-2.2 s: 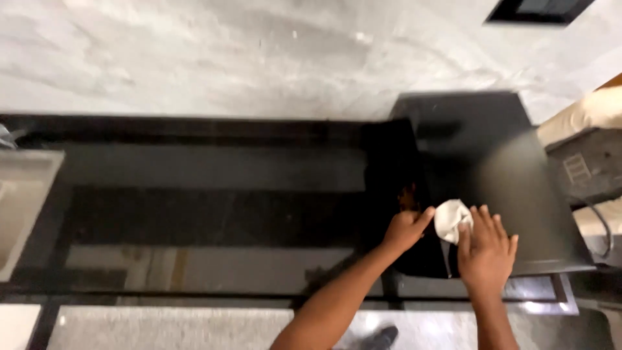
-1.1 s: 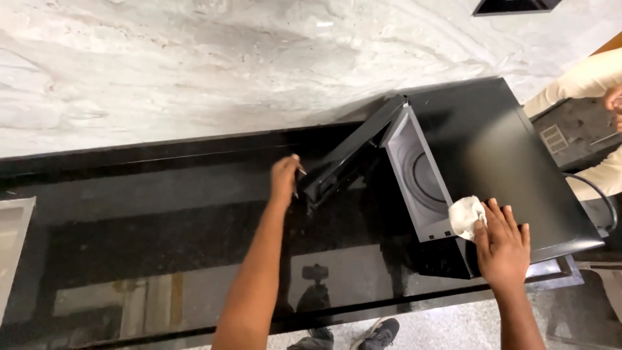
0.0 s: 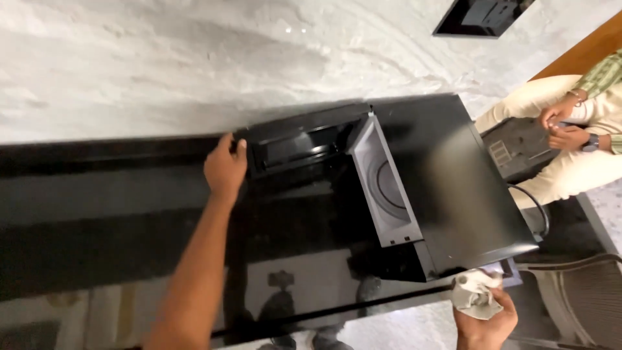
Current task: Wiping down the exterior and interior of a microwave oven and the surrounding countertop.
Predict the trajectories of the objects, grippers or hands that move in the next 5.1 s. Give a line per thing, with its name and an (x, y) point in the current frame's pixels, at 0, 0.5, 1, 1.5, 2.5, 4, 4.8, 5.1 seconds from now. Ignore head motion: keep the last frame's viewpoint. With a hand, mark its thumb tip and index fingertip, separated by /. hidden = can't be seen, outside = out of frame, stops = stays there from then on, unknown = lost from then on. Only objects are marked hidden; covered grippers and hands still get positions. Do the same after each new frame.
crumpled white tissue: (477, 295) (475, 280) (472, 264) (469, 247) (505, 221) (494, 241) (490, 208) (501, 215)
left hand: (244, 144)/(231, 136) (239, 179)/(231, 168) (300, 287)/(300, 274) (384, 290)/(388, 282) (465, 262)/(445, 224) (465, 250)/(446, 227) (474, 239)/(457, 221) (469, 236)/(452, 218)
right hand: (503, 290)/(498, 275) (616, 305)/(618, 302) outside (432, 257)/(440, 230) (496, 234)/(499, 211) (490, 249)/(491, 225) (491, 219)/(489, 195) (501, 225)/(497, 202)

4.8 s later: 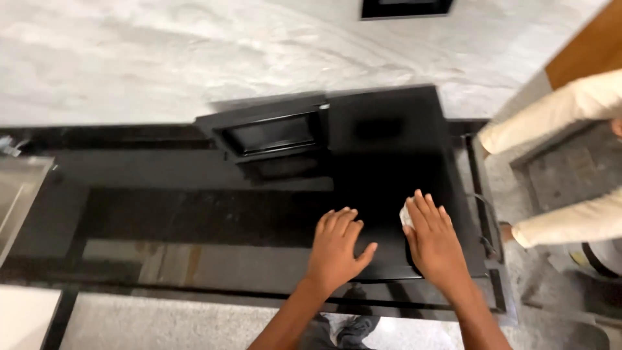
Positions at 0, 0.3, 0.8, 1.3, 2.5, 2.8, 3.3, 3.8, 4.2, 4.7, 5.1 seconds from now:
crumpled white tissue: (410, 216) (423, 226) (411, 226) (419, 220) (422, 203) (434, 206) (425, 193) (418, 189) (421, 188) (420, 181) (418, 186)
left hand: (375, 246)/(362, 223) (370, 242)/(357, 219) (368, 245)/(353, 207) (372, 256)/(352, 209) (389, 228)/(373, 194) (392, 233)/(370, 195) (384, 240)/(372, 200) (379, 238)/(368, 195) stops
right hand: (408, 229)/(412, 201) (420, 237)/(421, 211) (407, 236)/(410, 208) (409, 233)/(418, 205) (424, 215)/(425, 187) (435, 220)/(429, 189) (427, 208)/(430, 182) (419, 210)/(414, 181) (418, 208)/(416, 179) (416, 199)/(414, 174) (415, 200)/(416, 175)

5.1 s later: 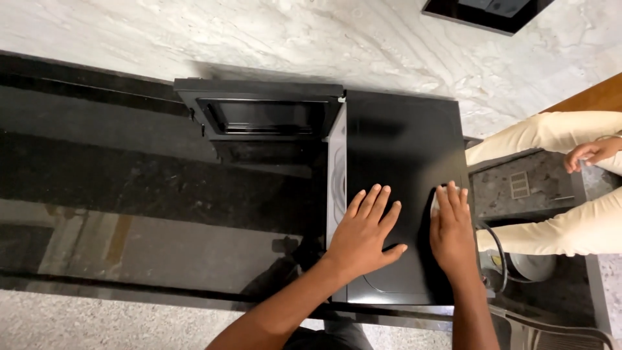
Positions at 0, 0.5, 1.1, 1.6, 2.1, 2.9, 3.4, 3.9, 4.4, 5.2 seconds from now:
crumpled white tissue: (440, 200) (453, 198) (447, 189) (441, 187) (444, 186) (430, 182) (435, 184) (430, 184) (437, 151) (446, 125)
left hand: (404, 248)/(396, 202) (402, 246)/(396, 201) (397, 226)/(390, 189) (400, 222)/(386, 178) (399, 218)/(384, 173) (395, 202)/(379, 178) (399, 201)/(380, 166) (398, 208)/(384, 163) (399, 202)/(383, 160) (414, 194)/(396, 151)
right hand: (435, 213)/(440, 189) (448, 205)/(452, 186) (441, 200)/(442, 175) (435, 199)/(436, 174) (436, 194)/(438, 171) (427, 190)/(427, 171) (420, 190)/(432, 168) (421, 186)/(429, 161) (429, 164)/(440, 141) (439, 132)/(443, 113)

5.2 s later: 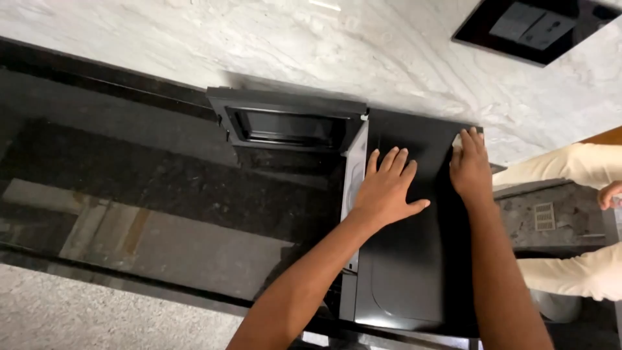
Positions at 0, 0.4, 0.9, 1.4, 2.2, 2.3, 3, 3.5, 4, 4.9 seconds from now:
crumpled white tissue: (464, 143) (436, 139) (433, 146) (450, 154) (446, 165) (454, 169) (437, 196) (435, 193) (438, 208) (437, 232)
left hand: (424, 205)/(410, 162) (422, 203)/(408, 161) (422, 201)/(410, 160) (421, 200)/(407, 156) (426, 200)/(416, 157) (426, 200)/(417, 156) (413, 205)/(406, 177) (411, 234)/(399, 202) (411, 238)/(409, 203) (324, 283)/(320, 258)
right hand: (456, 148)/(462, 131) (432, 145)/(438, 126) (429, 151)/(434, 131) (438, 161)/(443, 143) (437, 176)/(444, 154) (443, 175)/(451, 154) (433, 202)/(442, 179) (430, 202)/(437, 181) (433, 211)/(442, 190) (425, 242)/(436, 219)

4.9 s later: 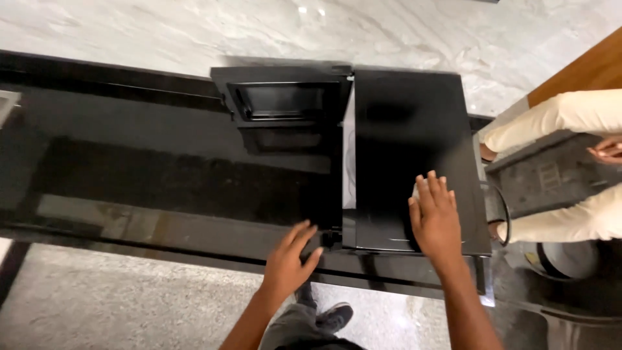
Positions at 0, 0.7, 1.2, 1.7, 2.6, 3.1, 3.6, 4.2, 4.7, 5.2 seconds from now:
crumpled white tissue: (421, 191) (404, 196) (396, 190) (386, 186) (386, 196) (400, 200) (390, 197) (384, 194) (384, 212) (376, 214)
left hand: (319, 251)/(314, 229) (385, 219)/(363, 172) (388, 212)/(370, 175) (383, 209)/(366, 171) (383, 226)/(369, 189) (383, 226)/(370, 189) (370, 218)/(351, 177) (370, 227)/(362, 189) (366, 234)/(371, 222) (358, 238)/(361, 210)
right hand: (412, 201)/(419, 178) (401, 207)/(407, 185) (384, 203)/(384, 181) (381, 213)/(378, 199) (386, 218)/(379, 195) (397, 223)/(391, 204) (386, 217)/(377, 196) (378, 211)/(381, 193) (399, 233)/(405, 220) (372, 232)/(374, 211)

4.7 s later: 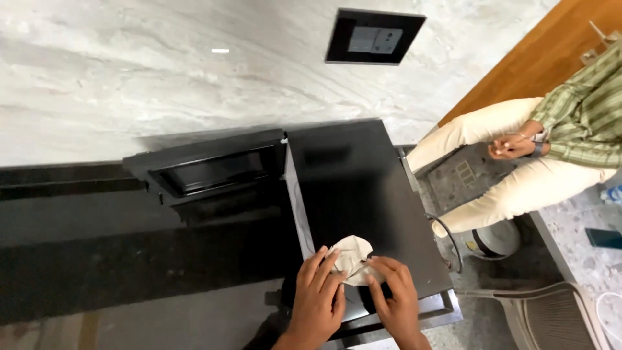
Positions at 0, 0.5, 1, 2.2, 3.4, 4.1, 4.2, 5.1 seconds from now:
crumpled white tissue: (353, 260) (345, 263) (349, 260) (352, 227) (340, 218) (344, 212) (344, 212) (372, 220)
left hand: (341, 288)/(342, 274) (331, 289)/(328, 259) (331, 283)/(322, 243) (332, 277)/(322, 233) (339, 265)/(322, 220) (340, 249)/(319, 220) (340, 243)/(320, 217) (343, 242)/(325, 217)
right hand: (372, 277)/(374, 262) (345, 283)/(343, 261) (344, 283)/(338, 260) (353, 249)/(344, 228) (345, 237)/(335, 216) (347, 231)/(334, 210) (350, 235)/(335, 215) (370, 238)/(365, 229)

